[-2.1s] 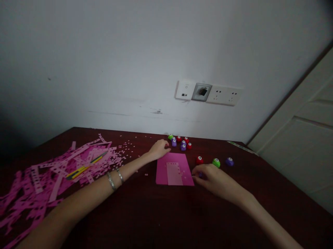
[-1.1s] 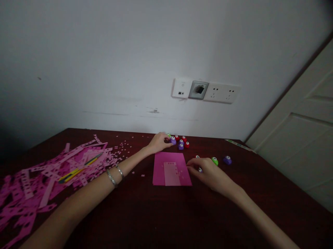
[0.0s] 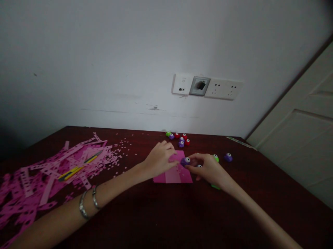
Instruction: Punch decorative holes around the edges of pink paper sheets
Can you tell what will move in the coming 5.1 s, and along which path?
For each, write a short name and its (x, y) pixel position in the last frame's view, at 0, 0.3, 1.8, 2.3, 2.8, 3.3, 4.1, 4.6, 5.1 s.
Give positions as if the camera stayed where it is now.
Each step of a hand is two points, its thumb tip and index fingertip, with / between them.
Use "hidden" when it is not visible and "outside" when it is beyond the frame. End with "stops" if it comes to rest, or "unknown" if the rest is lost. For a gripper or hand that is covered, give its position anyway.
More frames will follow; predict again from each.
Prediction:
light pink paper sheet: (173, 174) (173, 174) (173, 168) (173, 167) (173, 167) (174, 167) (175, 170) stops
purple craft punch: (186, 162) (189, 170) (185, 170) (185, 170) (185, 170) (184, 170) (182, 172) stops
left hand: (178, 162)/(176, 157) (166, 160)/(166, 159) (172, 157)/(172, 157) (172, 157)/(172, 157) (171, 157)/(172, 157) (171, 157)/(172, 157) (175, 166)/(172, 160) (174, 174)/(172, 166) (176, 166)/(173, 161)
right hand: (186, 166)/(185, 164) (191, 174)/(189, 172) (189, 173)/(185, 171) (188, 174)/(185, 172) (188, 174)/(185, 171) (188, 174)/(184, 172) (186, 176)/(182, 174) (185, 175)/(181, 173) (185, 170)/(184, 168)

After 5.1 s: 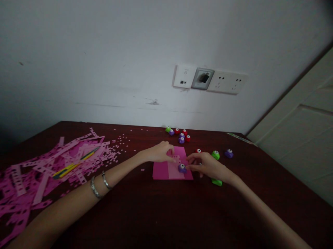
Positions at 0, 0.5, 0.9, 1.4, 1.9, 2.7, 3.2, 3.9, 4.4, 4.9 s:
purple craft punch: (182, 168) (182, 168) (183, 169) (183, 169) (182, 170) (184, 169) (200, 148) (208, 142) stops
left hand: (177, 162)/(173, 157) (183, 161)/(176, 166) (185, 168)/(178, 171) (184, 169)/(178, 170) unknown
right hand: (186, 167)/(185, 164) (180, 164)/(188, 171) unknown

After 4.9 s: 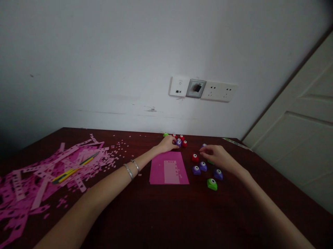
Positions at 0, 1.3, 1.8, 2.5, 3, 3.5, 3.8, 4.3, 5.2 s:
light pink paper sheet: (171, 172) (171, 172) (171, 172) (172, 172) (171, 163) (171, 165) (171, 165) (170, 165) (171, 168)
purple craft punch: (178, 143) (175, 172) (190, 165) (190, 165) (186, 167) (183, 168) (183, 168) (182, 169) (179, 171)
left hand: (179, 148)/(177, 147) (175, 177)/(177, 169) (167, 165)/(167, 160) (166, 163)/(165, 162) (165, 157)/(167, 156) (164, 157)/(166, 157) (164, 158)/(166, 158) (165, 157)/(166, 157) (170, 164)/(168, 157)
right hand: (202, 153)/(199, 153) (182, 173)/(176, 171) (195, 169)/(193, 165) (194, 169)/(191, 165) (189, 171)/(187, 167) (187, 172)/(184, 168) (187, 172)/(184, 169) (187, 173)/(183, 168) (183, 175)/(181, 172)

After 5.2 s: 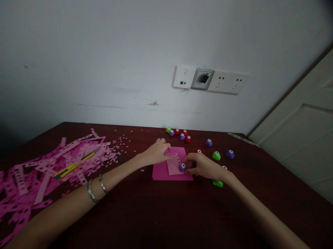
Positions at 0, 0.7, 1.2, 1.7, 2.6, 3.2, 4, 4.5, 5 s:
purple craft punch: (183, 167) (181, 167) (181, 168) (182, 169) (181, 168) (181, 168) (232, 162) (231, 164) hidden
left hand: (173, 160)/(171, 152) (175, 172)/(172, 161) (176, 152)/(170, 157) (184, 166)/(177, 168) (176, 167)/(173, 165) (171, 173)/(170, 163) (171, 172)/(170, 164) (170, 172)/(169, 164) (165, 134)/(164, 133)
right hand: (187, 172)/(185, 168) (185, 172)/(183, 167) (183, 164)/(190, 171) (177, 166)/(187, 172) (181, 161)/(188, 169) (186, 172)/(181, 167) (236, 164)/(236, 163) (232, 162)/(230, 159) (204, 159)/(203, 160)

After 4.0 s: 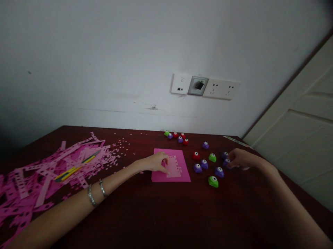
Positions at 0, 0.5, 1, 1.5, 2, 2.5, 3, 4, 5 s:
light pink paper sheet: (173, 166) (173, 166) (173, 167) (173, 167) (173, 167) (173, 167) (173, 167) (172, 167) (174, 159)
green craft punch: (166, 133) (166, 133) (166, 133) (167, 133) (165, 131) (169, 144) (179, 156) (191, 165) (189, 166)
left hand: (169, 174)/(169, 167) (169, 174)/(168, 167) (163, 138)/(163, 136) (167, 137)/(167, 135) (167, 134)/(164, 132) (169, 149)/(165, 145) (179, 163)/(175, 156) (169, 159)/(165, 155) (168, 152)/(168, 151)
right hand: (231, 166)/(231, 165) (227, 163)/(225, 160) (200, 160)/(200, 162) (197, 163)/(197, 166) (198, 161)/(197, 164) (202, 156)/(199, 157) (184, 163)/(179, 154) (195, 170)/(191, 166) (194, 170)/(189, 167)

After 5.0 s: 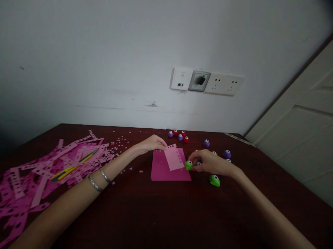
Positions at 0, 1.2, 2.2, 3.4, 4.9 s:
light pink paper sheet: (174, 158) (174, 161) (175, 165) (176, 165) (174, 168)
green craft punch: (189, 165) (185, 169) (183, 170) stops
left hand: (168, 150)/(168, 149) (168, 153)/(169, 152) (173, 164)/(170, 160) (173, 170)/(171, 166) (185, 173)/(177, 172)
right hand: (194, 169)/(189, 165) (189, 172)/(184, 167) (188, 173)/(183, 168) (189, 176)/(185, 173) (181, 173)/(188, 175)

